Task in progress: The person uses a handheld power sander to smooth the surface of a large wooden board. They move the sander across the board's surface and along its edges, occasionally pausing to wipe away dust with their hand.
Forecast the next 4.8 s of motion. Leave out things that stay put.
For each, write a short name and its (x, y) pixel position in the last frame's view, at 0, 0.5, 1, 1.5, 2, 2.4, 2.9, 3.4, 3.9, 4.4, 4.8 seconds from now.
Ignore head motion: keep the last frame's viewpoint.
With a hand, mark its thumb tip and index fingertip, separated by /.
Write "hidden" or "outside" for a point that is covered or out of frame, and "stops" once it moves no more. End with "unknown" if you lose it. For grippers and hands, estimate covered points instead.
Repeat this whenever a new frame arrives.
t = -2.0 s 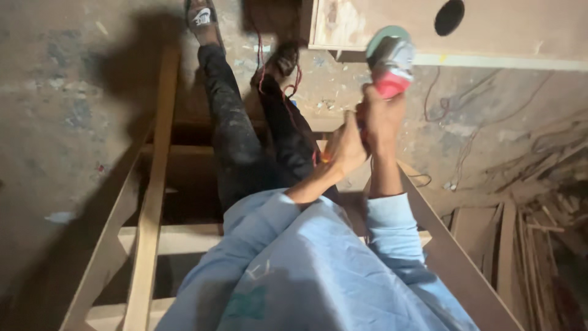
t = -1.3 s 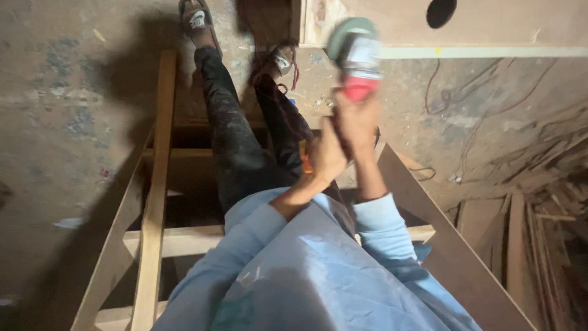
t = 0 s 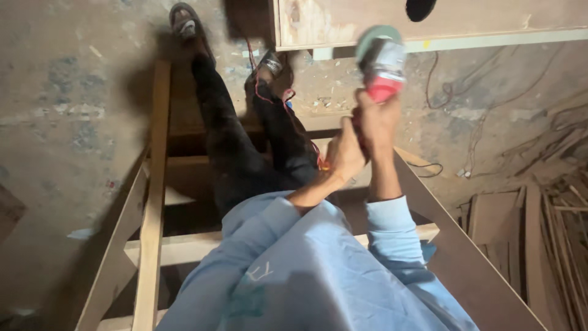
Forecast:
red and silver power sander: (383, 85) (394, 86) (394, 87) (403, 86) (367, 70) (337, 61) (390, 85) (395, 91) (422, 92) (401, 97) (394, 74)
left hand: (370, 139)/(351, 124) (379, 139)/(360, 124) (380, 137)/(358, 123) (384, 136)/(365, 120) (364, 129)/(341, 112) (340, 122)/(320, 106) (369, 138)/(353, 121) (377, 141)/(360, 126) (391, 146)/(380, 118) (279, 5)/outside (286, 1)/outside
right hand: (359, 90)/(369, 90) (372, 89)/(379, 90) (371, 91)/(378, 91) (379, 88)/(384, 90) (346, 80)/(355, 81) (320, 75)/(336, 72) (367, 88)/(371, 92) (373, 92)/(379, 94) (402, 93)/(410, 96) (377, 100)/(389, 96) (368, 78)/(371, 81)

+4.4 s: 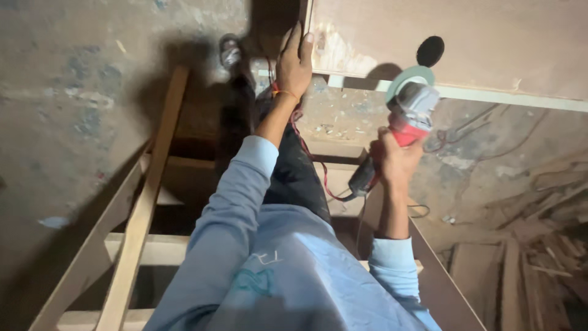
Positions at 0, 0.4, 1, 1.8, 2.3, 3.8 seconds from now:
red and silver power sander: (405, 131) (404, 107) (416, 95) (371, 30) (393, 9) (380, 7)
left hand: (309, 34)/(300, 19) (314, 32)/(302, 20) outside (372, 84)/(389, 66) (391, 61)/(408, 48) (402, 59)/(393, 61)
right hand: (384, 130)/(395, 128) (380, 107)/(382, 110) (391, 103)/(394, 98) (357, 55)/(372, 27) (372, 31)/outside (363, 30)/(377, 8)

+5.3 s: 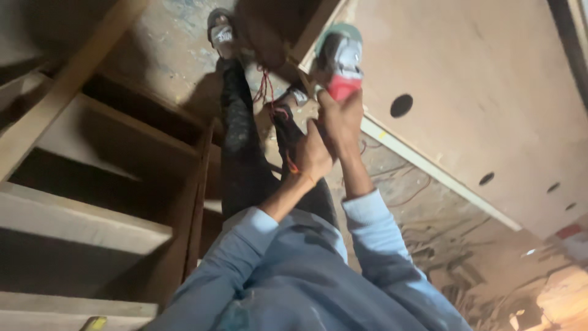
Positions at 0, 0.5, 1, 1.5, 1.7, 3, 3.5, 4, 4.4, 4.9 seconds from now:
red and silver power sander: (344, 85) (430, 133) (383, 134) (331, 116) (345, 128) (431, 184) (359, 140) (367, 147) (400, 163) (382, 155)
left hand: (340, 139)/(319, 124) (394, 166)/(385, 146) (358, 172)/(349, 153) (334, 169)/(318, 149) (337, 171)/(320, 149) (401, 212)/(392, 193) (358, 192)/(351, 164) (359, 189)/(347, 165) (367, 199)/(358, 178) (373, 194)/(357, 175)
right hand: (325, 93)/(339, 95) (416, 128)/(412, 132) (373, 136)/(387, 140) (329, 127)/(348, 126) (338, 135)/(356, 136) (422, 185)/(420, 190) (350, 148)/(363, 148) (362, 152)/(377, 150) (389, 164)/(387, 166) (374, 157)/(386, 163)

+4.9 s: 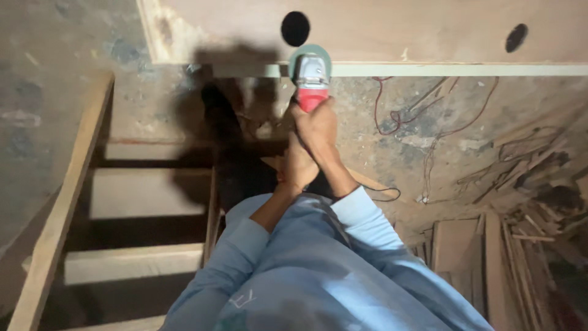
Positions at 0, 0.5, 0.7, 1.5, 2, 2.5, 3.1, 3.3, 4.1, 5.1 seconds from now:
red and silver power sander: (311, 97) (419, 89) (452, 97) (396, 87) (373, 73) (323, 89) (300, 44) (357, 15) outside outside
red power cord: (184, 114) (184, 114) (184, 114) (184, 114) (220, 172) (213, 204) (280, 184) (294, 179) (337, 186) (347, 134)
left hand: (324, 142)/(304, 130) (406, 133)/(389, 121) (418, 141)/(405, 123) (303, 99)/(291, 60) (243, 161)/(233, 160) (252, 192)/(237, 188) (306, 173)/(296, 171) (314, 169)/(303, 165) (312, 179)/(301, 184) (338, 160)/(326, 154)
right hand: (295, 105)/(324, 102) (406, 92)/(420, 95) (438, 94)/(451, 97) (379, 76)/(411, 71) (360, 60)/(391, 51) (304, 93)/(347, 74) (284, 56)/(309, 17) (337, 28)/outside outside outside

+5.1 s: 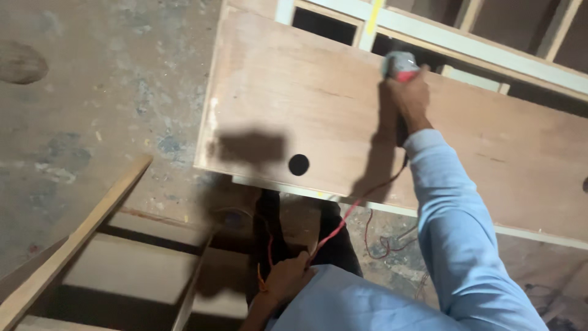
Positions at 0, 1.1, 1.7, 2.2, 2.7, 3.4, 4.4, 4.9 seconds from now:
red and silver power sander: (405, 77) (396, 95) (342, 182) (352, 153) (314, 104) (267, 111) (328, 83) (512, 195)
red power cord: (317, 248) (318, 263) (331, 287) (322, 271) (311, 261) (318, 252) (312, 257) (345, 276)
left hand: (315, 271)/(306, 263) (313, 285)/(307, 281) (332, 302)/(320, 301) (312, 285)/(304, 282) (305, 281)/(298, 278) (323, 278)/(312, 272) (313, 277)/(305, 273) (372, 300)/(366, 290)
right hand: (389, 82)/(424, 67) (383, 106)/(418, 86) (335, 189)/(351, 170) (338, 156)/(370, 136) (309, 117)/(324, 93) (266, 121)/(275, 92) (322, 95)/(343, 68) (510, 185)/(542, 193)

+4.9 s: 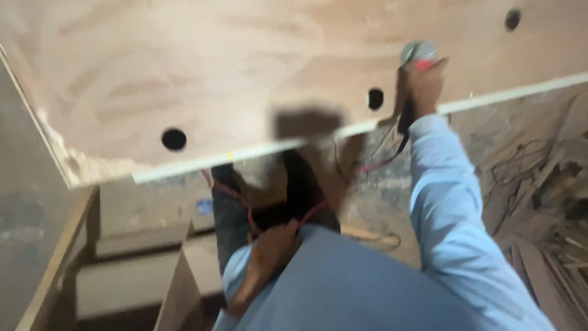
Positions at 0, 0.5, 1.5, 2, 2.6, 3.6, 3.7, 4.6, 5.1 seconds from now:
red and silver power sander: (421, 68) (270, 115) (270, 156) (333, 140) (256, 161) (335, 144) (338, 143) (296, 149) (374, 127)
red power cord: (306, 217) (310, 224) (279, 179) stops
left hand: (300, 238)/(294, 231) (304, 228)/(296, 229) (293, 193)/(273, 182) (353, 178)/(330, 171) (281, 196)/(266, 191) (355, 184)/(328, 172) (357, 185)/(330, 171) (321, 190)/(298, 178) (382, 169)/(363, 150)
right hand: (412, 58)/(451, 51) (271, 124)/(278, 95) (258, 168)/(279, 150) (325, 150)/(344, 136) (250, 174)/(259, 158) (322, 153)/(349, 135) (327, 152)/(352, 136) (296, 156)/(309, 143) (365, 135)/(382, 127)

